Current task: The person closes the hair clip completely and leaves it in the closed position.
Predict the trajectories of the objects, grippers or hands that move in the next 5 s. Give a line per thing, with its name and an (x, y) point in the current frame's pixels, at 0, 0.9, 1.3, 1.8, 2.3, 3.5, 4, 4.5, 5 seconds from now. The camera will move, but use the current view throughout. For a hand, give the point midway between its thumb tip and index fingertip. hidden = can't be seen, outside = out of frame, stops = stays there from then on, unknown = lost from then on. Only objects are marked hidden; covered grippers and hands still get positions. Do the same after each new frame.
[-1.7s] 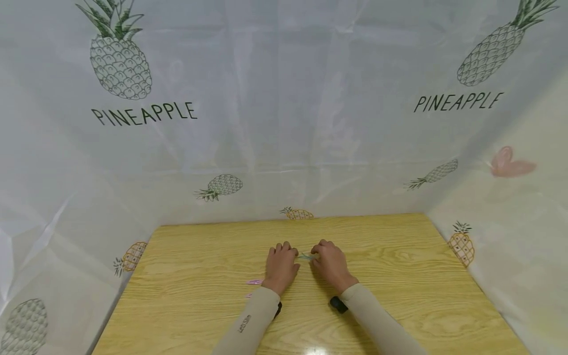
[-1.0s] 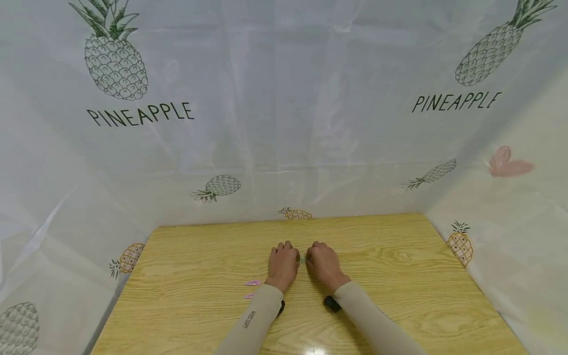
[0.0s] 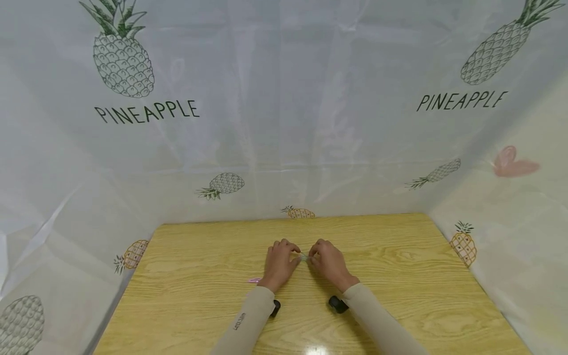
turquoise hair clip: (304, 257) (297, 266) (292, 274) (284, 290) (283, 290) (274, 292) stops
left hand: (303, 259) (295, 271) (289, 280) (281, 295) (277, 297) (271, 300) (271, 299) (271, 299) (275, 294)
right hand: (312, 263) (304, 274) (298, 282) (289, 296) (286, 296) (279, 298) (281, 298) (281, 297) (284, 293)

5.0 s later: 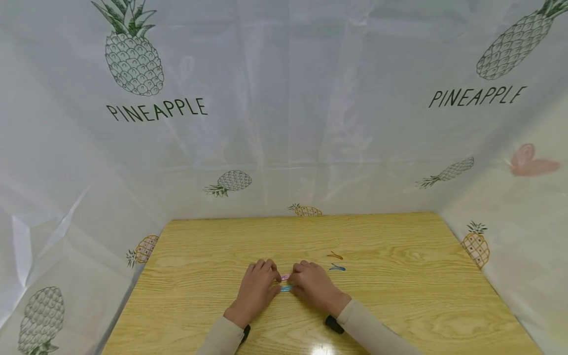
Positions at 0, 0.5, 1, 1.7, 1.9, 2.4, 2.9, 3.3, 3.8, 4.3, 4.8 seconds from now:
blue hair clip: (337, 267) (337, 267) (337, 267) (337, 267) (337, 267) (338, 266) (335, 269) (327, 271) (314, 278) (308, 282) (307, 288)
left hand: (282, 292) (300, 286) (317, 280) (331, 277) (332, 276) (333, 277) (332, 278) (324, 274) (310, 283) (304, 288) (302, 293)
right hand: (291, 291) (305, 282) (327, 274) (346, 274) (347, 275) (345, 276) (342, 277) (335, 279) (322, 285) (314, 290) (312, 295)

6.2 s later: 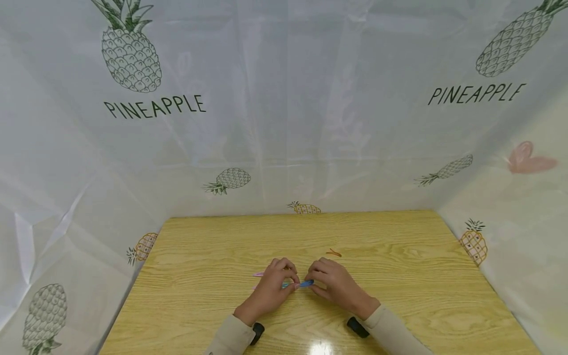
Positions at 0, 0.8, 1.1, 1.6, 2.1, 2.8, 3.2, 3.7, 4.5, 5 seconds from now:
blue hair clip: (305, 284) (304, 276) stops
left hand: (301, 291) (300, 282) (301, 279) (303, 278) (303, 279) (305, 279) (313, 270) (323, 265) (330, 261) (332, 264)
right hand: (309, 290) (307, 283) (306, 279) (309, 279) (309, 279) (310, 278) (323, 267) (336, 260) stops

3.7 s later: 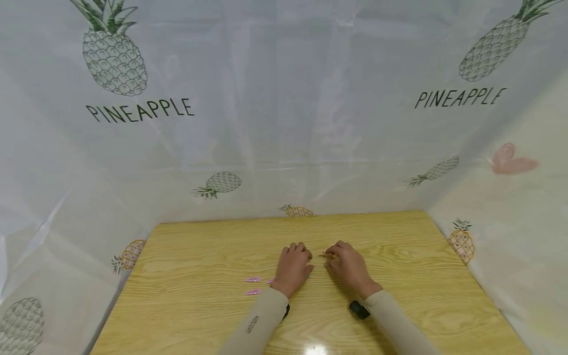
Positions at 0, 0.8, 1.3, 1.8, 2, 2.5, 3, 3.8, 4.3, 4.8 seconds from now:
orange hair clip: (327, 255) (327, 255) (326, 258) (318, 263) (313, 265) (304, 271) (300, 280) (299, 287) stops
left hand: (315, 268) (322, 264) (324, 266) (317, 269) (312, 268) (301, 277) (298, 287) (297, 295) stops
right hand: (328, 263) (334, 264) (332, 265) (325, 270) (320, 273) (311, 277) (306, 286) (304, 293) stops

